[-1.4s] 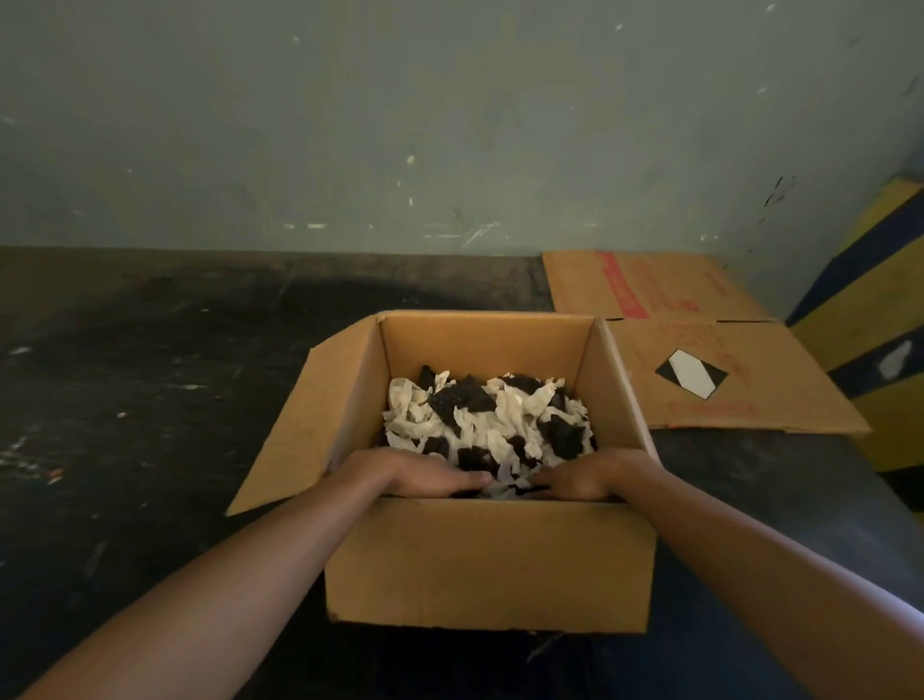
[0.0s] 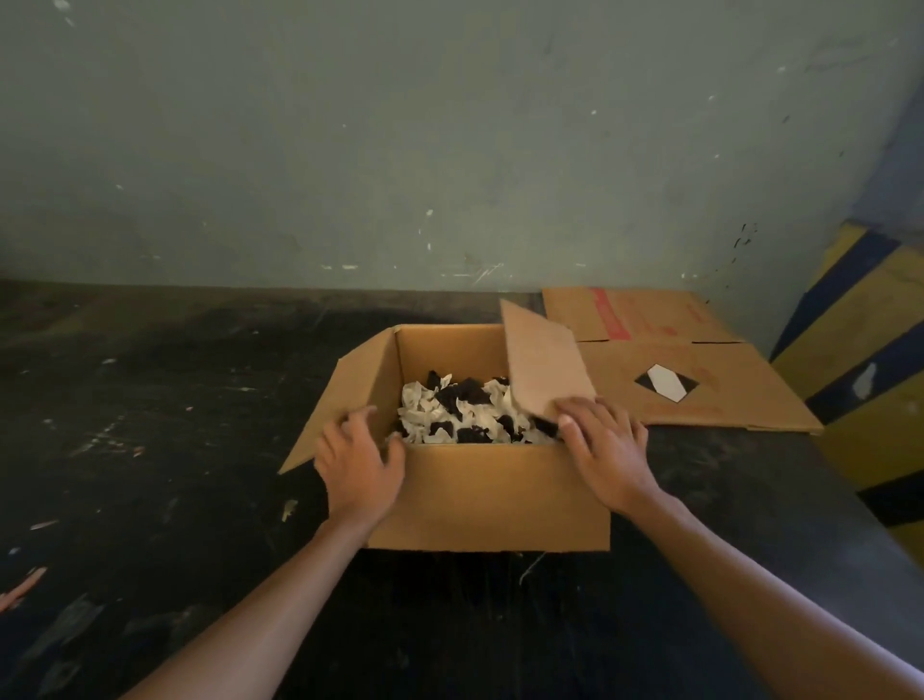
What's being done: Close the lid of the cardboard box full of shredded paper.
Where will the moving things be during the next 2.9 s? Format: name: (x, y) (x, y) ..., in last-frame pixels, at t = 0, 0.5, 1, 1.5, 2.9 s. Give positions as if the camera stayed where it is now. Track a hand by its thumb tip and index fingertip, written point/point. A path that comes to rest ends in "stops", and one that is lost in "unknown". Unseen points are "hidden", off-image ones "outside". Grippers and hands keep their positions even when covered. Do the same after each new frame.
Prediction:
cardboard box with white label: (484, 437) (502, 467) (456, 487) (448, 514) (477, 421)
left hand: (401, 436)/(373, 410) (327, 418)/(307, 411) (391, 455)/(398, 484) (254, 381)/(283, 382) (391, 375)/(357, 328)
right hand: (567, 418)/(556, 406) (653, 507)/(620, 451) (615, 541)/(597, 471) (580, 488)/(603, 436) (558, 350)/(551, 336)

